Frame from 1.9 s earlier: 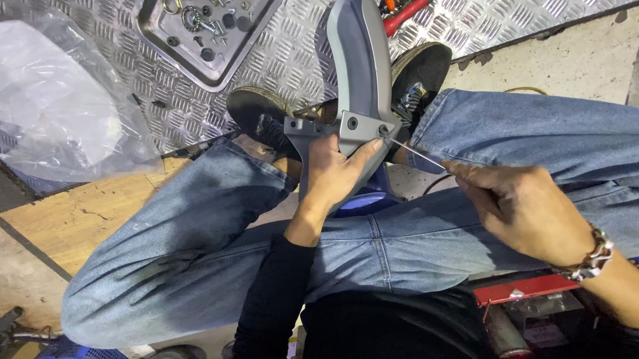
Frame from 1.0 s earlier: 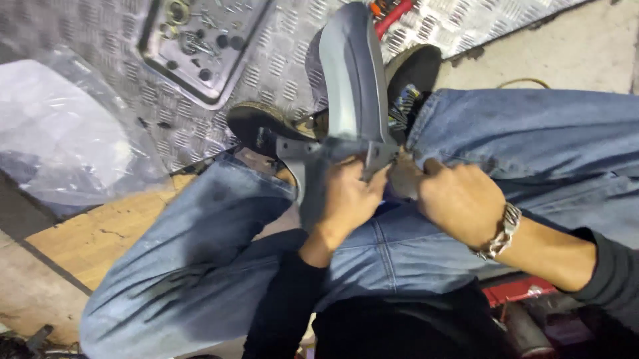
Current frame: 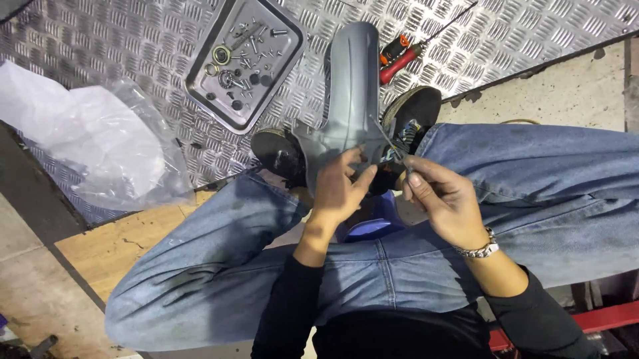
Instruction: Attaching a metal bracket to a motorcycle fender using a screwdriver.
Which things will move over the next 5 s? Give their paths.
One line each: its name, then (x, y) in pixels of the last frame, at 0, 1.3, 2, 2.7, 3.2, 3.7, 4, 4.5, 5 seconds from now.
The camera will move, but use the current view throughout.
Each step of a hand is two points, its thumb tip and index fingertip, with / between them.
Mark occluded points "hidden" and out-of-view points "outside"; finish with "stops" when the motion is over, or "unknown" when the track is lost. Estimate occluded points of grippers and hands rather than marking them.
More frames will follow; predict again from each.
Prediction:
gray plastic motorcycle fender: (346, 120) (350, 103) (355, 93) hidden hidden hidden hidden hidden hidden
screwdriver with yellow and red handle: (396, 152) (393, 202) (412, 93) hidden hidden hidden hidden hidden hidden
left hand: (370, 165)/(360, 155) (358, 156)/(357, 150) (364, 127)/(359, 131) unknown
right hand: (413, 176)/(404, 161) (404, 212)/(402, 234) (383, 90)/(385, 71) unknown

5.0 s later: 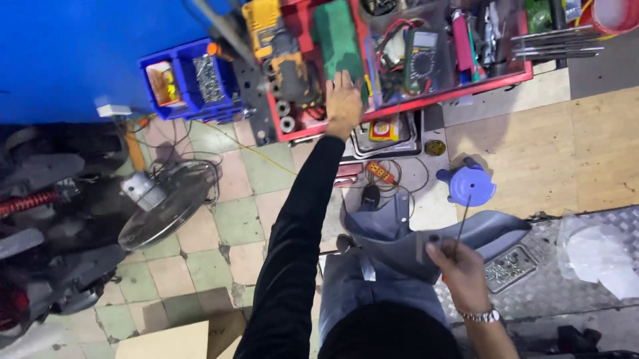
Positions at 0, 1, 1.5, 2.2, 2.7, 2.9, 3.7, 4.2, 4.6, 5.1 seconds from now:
gray plastic motorcycle fender: (421, 246) (396, 248) (405, 262) (411, 258) (303, 243) (265, 245) (223, 237) (283, 231) (482, 347) outside
screwdriver with yellow and red handle: (460, 231) (424, 239) (441, 260) (438, 264) (263, 262) (238, 185) (236, 85) (205, 77) hidden hidden
thin yellow-handled screwdriver: hidden hidden hidden (302, 156) (267, 266) (243, 261) (206, 268) (250, 253) (434, 316) outside
left hand: (362, 103)/(357, 83) (369, 91)/(369, 78) (366, 77)/(366, 71) (278, 154)/(297, 154) (268, 291)/(254, 278) (249, 276)/(234, 277) (201, 269)/(209, 268) (264, 272)/(244, 270) outside/(442, 348) outside
right hand: (429, 247)/(432, 255) (406, 252)/(410, 265) (414, 273)/(417, 284) (413, 262)/(419, 270) (283, 255)/(293, 254) (272, 203)/(275, 192) (255, 91)/(266, 75) (265, 260)/(279, 245) (459, 346)/(457, 352) outside

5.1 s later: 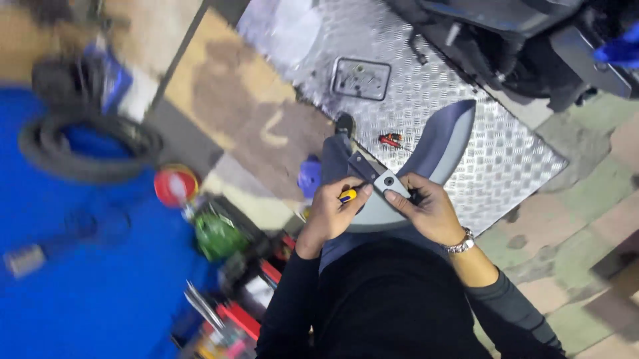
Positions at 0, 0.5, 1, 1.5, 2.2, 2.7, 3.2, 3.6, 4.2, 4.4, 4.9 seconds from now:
gray plastic motorcycle fender: (409, 182) (423, 125) (402, 133) (370, 159) (324, 209) (343, 179) (359, 166) (367, 168) stops
thin yellow-handled screwdriver: (347, 195) (376, 116) (370, 131) (336, 147) (302, 150) (326, 86) (347, 99) stops
left hand: (372, 186)/(370, 190) (386, 125)/(382, 120) (379, 141)/(379, 139) (345, 157)/(340, 152) (309, 156)/(297, 156) (332, 79)/(332, 90) (349, 141)/(354, 134) (359, 156)/(363, 153) stops
right hand: (386, 193)/(394, 196) (397, 125)/(403, 123) (389, 140)/(396, 139) (348, 165)/(355, 169) (325, 204)/(324, 213) (336, 181)/(339, 181) (347, 163)/(354, 164) (354, 160)/(360, 162) (354, 158)/(359, 159) stops

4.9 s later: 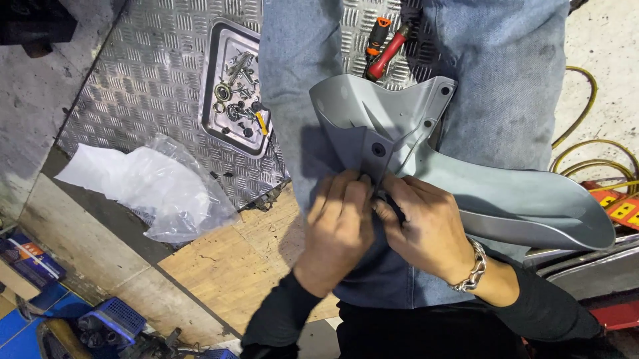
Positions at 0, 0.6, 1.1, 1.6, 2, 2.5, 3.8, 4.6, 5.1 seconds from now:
gray plastic motorcycle fender: (431, 168) (429, 167) (431, 164) (421, 164) (418, 164) (416, 165) (399, 163) (399, 152) (403, 156)
thin yellow-handled screwdriver: (264, 128) (264, 128) (264, 128) (264, 128) (264, 128) (264, 128) (264, 128) (260, 117) (203, 195)
small black rubber grommet: (367, 182) (366, 183) (367, 183) (362, 186) (355, 175) (356, 181) (362, 163) (425, 122) (414, 126)
left hand: (367, 185)/(368, 178) (363, 181)/(365, 181) (367, 183)/(365, 178) (362, 191)/(363, 184) (353, 185)/(355, 184) (357, 174)/(360, 181) (355, 170)/(355, 167) (261, 113)/(259, 122) (212, 191)/(196, 192)
right hand: (375, 198)/(381, 186) (375, 195)/(378, 178) (374, 192)/(376, 179) (371, 191)/(381, 185) (371, 182)/(385, 182) (379, 185)/(382, 185) (380, 170)/(381, 171) (431, 136)/(429, 145) (420, 139)/(419, 150)

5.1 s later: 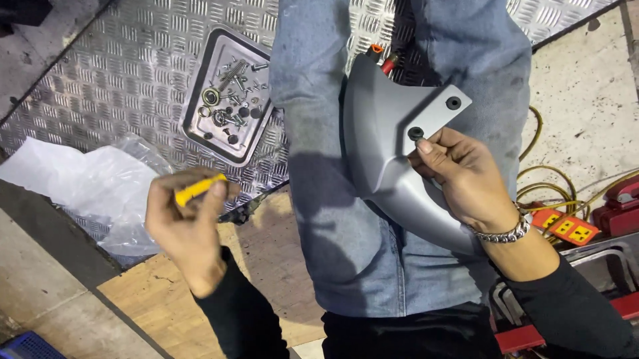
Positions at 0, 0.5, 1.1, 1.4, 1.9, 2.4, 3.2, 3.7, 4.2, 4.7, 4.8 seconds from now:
gray plastic motorcycle fender: (404, 160) (404, 156) (403, 158) (402, 157) (400, 161) (399, 166) (394, 172) (393, 174) (391, 177) (386, 178) (385, 178)
thin yellow-handled screwdriver: (208, 185) (319, 191) (326, 198) (323, 199) (332, 200) (333, 206) (360, 211) (359, 220) (337, 222) (323, 241) (324, 242)
small black rubber grommet: (415, 133) (414, 133) (411, 138) (410, 139) (409, 146) (411, 155) (397, 169) (395, 169) (390, 174) (381, 179) (379, 178)
left hand: (218, 181)/(200, 181) (310, 207)/(314, 188) (316, 210)/(320, 192) (315, 209)/(320, 193) (317, 218)/(327, 198) (316, 225)/(325, 207) (344, 263)/(346, 237) (346, 273)/(349, 244) (313, 252)/(329, 231) (303, 264)/(314, 248) (303, 263)/(316, 247)
right hand: (421, 144)/(418, 154) (419, 146)/(415, 155) (416, 150)/(412, 159) (415, 151)/(412, 162) (412, 160)/(409, 170) (411, 171)/(413, 180) (397, 178)/(411, 200) (394, 180)/(409, 202) (396, 184)/(398, 200) (388, 187)/(397, 207) (388, 188)/(395, 206)

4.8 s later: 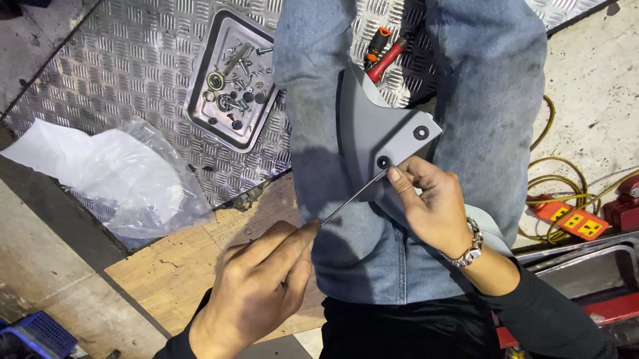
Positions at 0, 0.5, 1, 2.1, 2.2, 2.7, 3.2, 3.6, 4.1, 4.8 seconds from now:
gray plastic motorcycle fender: (389, 162) (392, 164) (395, 168) (404, 177) (403, 174) (408, 173) (408, 172) (412, 173) (410, 167) (405, 165)
thin yellow-handled screwdriver: (324, 221) (328, 231) (336, 237) (336, 225) (335, 220) (332, 220) (317, 256) (375, 192) (381, 178) (392, 155)
small black rubber grommet: (383, 162) (375, 170) (373, 170) (344, 217) (344, 212) (338, 206) (345, 192) (352, 179) (212, 114) (357, 184)
left hand: (302, 240)/(316, 224) (308, 258)/(320, 233) (322, 264)/(329, 242) (335, 239)/(338, 220) (333, 239)/(339, 220) (343, 222)/(340, 200) (313, 261)/(320, 254) (378, 178)/(353, 173) (225, 120)/(214, 116) (350, 187)/(347, 175)
right hand: (392, 172)/(399, 190) (374, 191)/(389, 196) (357, 199)/(384, 189) (360, 214)/(375, 219) (361, 214)/(373, 217) (363, 206)/(378, 187) (371, 193)/(382, 172) (380, 202)/(375, 184) (399, 198)/(396, 210) (385, 178)/(380, 188)

